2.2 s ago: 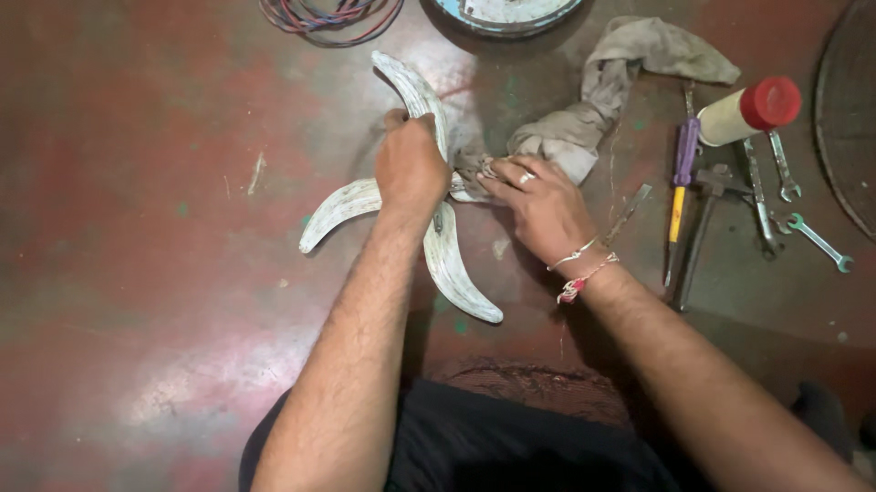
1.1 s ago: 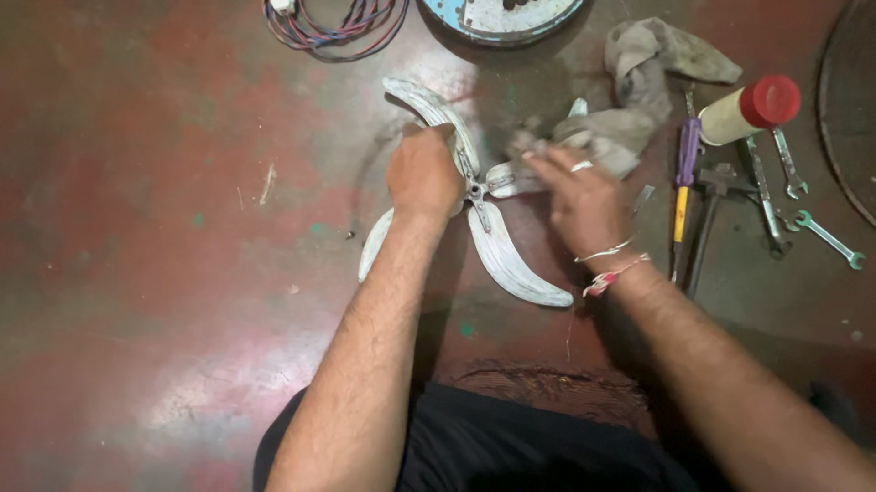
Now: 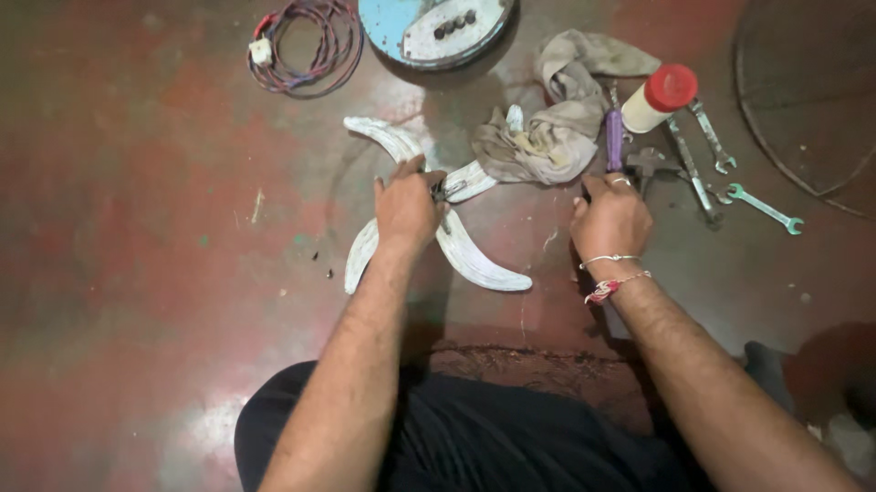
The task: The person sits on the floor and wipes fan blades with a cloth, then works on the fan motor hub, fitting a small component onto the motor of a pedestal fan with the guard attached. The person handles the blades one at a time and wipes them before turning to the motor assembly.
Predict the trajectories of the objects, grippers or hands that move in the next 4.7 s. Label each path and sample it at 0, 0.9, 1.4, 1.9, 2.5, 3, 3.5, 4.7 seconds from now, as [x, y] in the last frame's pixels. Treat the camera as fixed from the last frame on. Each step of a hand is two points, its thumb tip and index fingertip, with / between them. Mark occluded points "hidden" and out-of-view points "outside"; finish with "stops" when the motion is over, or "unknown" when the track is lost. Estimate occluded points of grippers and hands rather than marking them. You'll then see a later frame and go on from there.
white four-bladed fan propeller: [437, 197] [454, 198] [455, 200] [443, 201] stops
thin metal scraper strip: [585, 204] [585, 204] [585, 204] [585, 204] [585, 204] [585, 204] [585, 204] [524, 213]
left hand: [446, 210]/[445, 177] [464, 182]/[471, 175] [467, 197]/[473, 171] [482, 224]/[451, 180] [460, 203]/[453, 172] [455, 202]/[453, 176] [452, 201]/[453, 179] [471, 220]/[421, 158]
right hand: [574, 201]/[584, 176] [597, 197]/[600, 176] [599, 207]/[600, 184] [592, 206]/[591, 189] [583, 205]/[595, 196] [577, 213]/[575, 203] [584, 174]/[596, 164] [515, 207]/[507, 197]

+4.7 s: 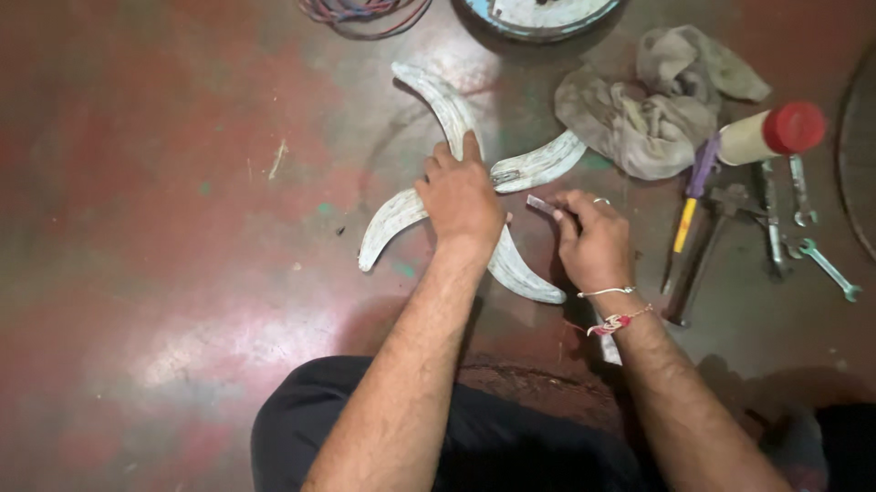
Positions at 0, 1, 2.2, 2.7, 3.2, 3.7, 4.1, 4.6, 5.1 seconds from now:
thin metal scraper strip: [572, 223] [547, 199] [538, 193] [548, 193] [540, 191] [534, 195] [532, 194] [530, 200] [538, 201]
left hand: [504, 214]/[464, 135] [466, 178]/[458, 113] [477, 177]/[461, 116] [472, 168]/[462, 115] [468, 167]/[460, 113] [474, 175]/[460, 115] [473, 171]/[459, 114] [478, 176]/[461, 113] [467, 167]/[460, 113]
right hand: [558, 212]/[554, 199] [534, 208]/[517, 191] [530, 201]/[507, 181] [536, 201]/[512, 182] [521, 198]/[507, 181] [521, 198]/[502, 179] [518, 200]/[500, 182] [512, 208]/[494, 188] [527, 206]/[514, 188]

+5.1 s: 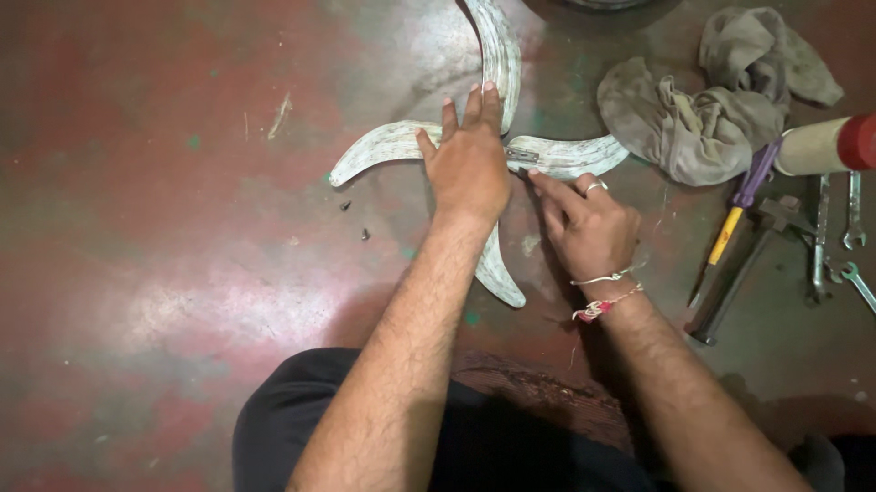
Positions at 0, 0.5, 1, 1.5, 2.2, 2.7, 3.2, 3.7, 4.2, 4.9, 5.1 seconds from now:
thin metal scraper strip: [564, 193] [584, 193] [595, 186] [618, 180] [632, 188] [629, 199] [634, 196] [634, 197] [630, 197] [616, 187] [625, 185]
left hand: [486, 146]/[486, 84] [486, 147]/[485, 86] [486, 153]/[485, 86] [476, 160]/[480, 83] [474, 165]/[477, 83] [472, 160]/[476, 80] [470, 162]/[477, 82] [472, 164]/[474, 84] [471, 166]/[474, 80] [475, 171]/[474, 86] [472, 162]/[476, 79]
right hand: [548, 197]/[537, 175] [548, 190]/[542, 172] [562, 189]/[541, 177] [579, 180]/[564, 169] [568, 181]/[580, 174] [574, 187]/[585, 182] [572, 183]/[582, 177] [577, 184]/[586, 181] [572, 187]/[581, 183] [566, 172]/[572, 165] [566, 167]/[576, 158]

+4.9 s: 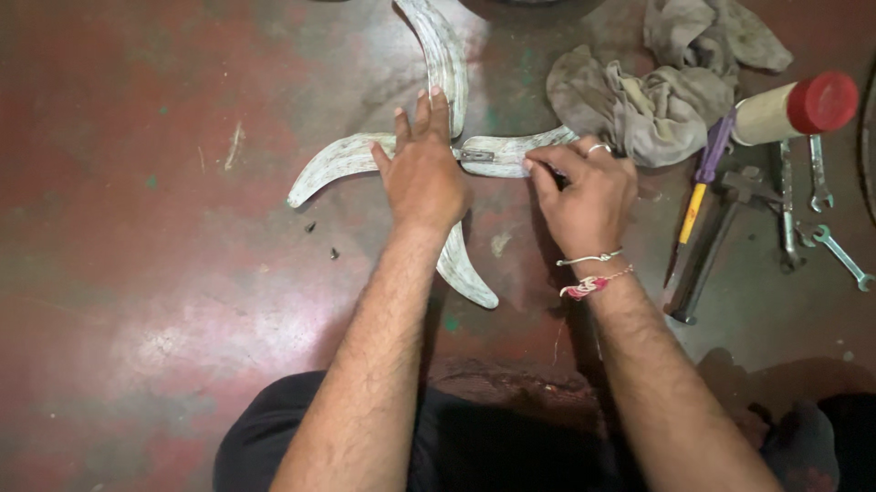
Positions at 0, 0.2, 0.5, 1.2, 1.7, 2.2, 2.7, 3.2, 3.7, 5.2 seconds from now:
thin metal scraper strip: [583, 175] [591, 172] [590, 171] [571, 178] [580, 177] [565, 177] [584, 175] [589, 179] [601, 177] [605, 170]
right hand: [533, 166]/[538, 158] [532, 161]/[540, 151] [532, 159]/[541, 150] [519, 171]/[524, 162] [513, 167]/[520, 158] [515, 167]/[521, 158] [523, 156]/[530, 147] [538, 167]/[546, 158] [540, 165]/[550, 161] [554, 161]/[558, 149]

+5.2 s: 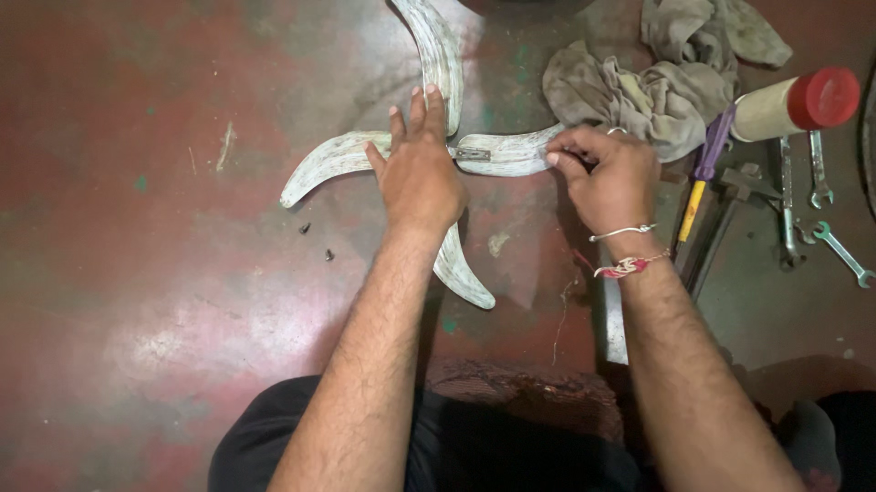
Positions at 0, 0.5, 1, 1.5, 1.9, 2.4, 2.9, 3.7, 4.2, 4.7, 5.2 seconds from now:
thin metal scraper strip: [604, 167] [605, 164] [581, 174] [593, 172] [576, 173] [566, 169] [579, 170] [592, 179] [602, 174] [591, 178] [530, 169]
left hand: [435, 176]/[427, 84] [434, 170]/[427, 85] [435, 172]/[427, 88] [436, 167]/[429, 83] [439, 167]/[430, 85] [442, 162]/[433, 86] [444, 166]/[433, 89] [440, 164]/[431, 84] [443, 164]/[432, 85] [440, 160]/[433, 86] [449, 150]/[440, 80]
right hand: [551, 158]/[556, 145] [547, 155]/[552, 146] [538, 161]/[531, 155] [537, 157]/[540, 150] [533, 163]/[521, 158] [524, 159]/[518, 154] [532, 158]/[528, 151] [548, 163]/[546, 159] [544, 160]/[546, 157] [539, 158]/[546, 152] [490, 159]/[488, 146]

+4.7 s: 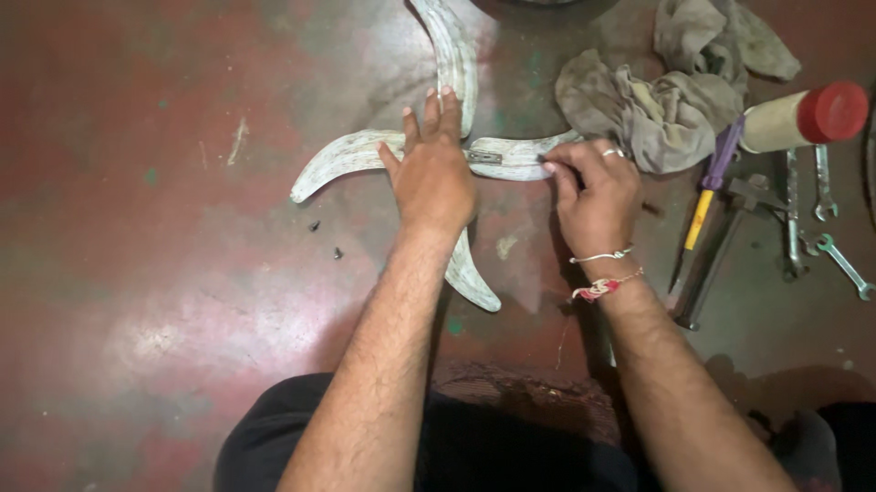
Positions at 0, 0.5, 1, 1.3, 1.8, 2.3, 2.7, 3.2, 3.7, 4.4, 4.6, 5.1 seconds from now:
grey cleaning cloth: [671, 89] [671, 89] [671, 89] [671, 89] [671, 89] [671, 89] [671, 89] [673, 71] [605, 84] [682, 74] [621, 84] [696, 61]
thin metal scraper strip: [601, 184] [539, 174] [546, 166] [537, 164] [526, 162] [536, 182] [546, 186] [566, 250] stops
left hand: [448, 163]/[443, 88] [456, 152]/[451, 83] [465, 177]/[452, 85] [468, 172]/[455, 88] [465, 158]/[455, 88] [470, 173]/[453, 91] [471, 174]/[454, 89] [444, 174]/[432, 105] [441, 166]/[449, 101] [466, 186]/[450, 101] [463, 187]/[446, 99] [453, 179]/[440, 95]
right hand: [547, 164]/[554, 157] [498, 162]/[497, 150] [503, 158]/[497, 144] [495, 153]/[491, 141] [491, 152]/[485, 140] [490, 169]/[494, 159] [503, 174]/[506, 163] [619, 117]/[620, 101] [490, 163]/[480, 147] [642, 120]/[625, 111] [537, 164]/[512, 153] [652, 125]/[646, 89]

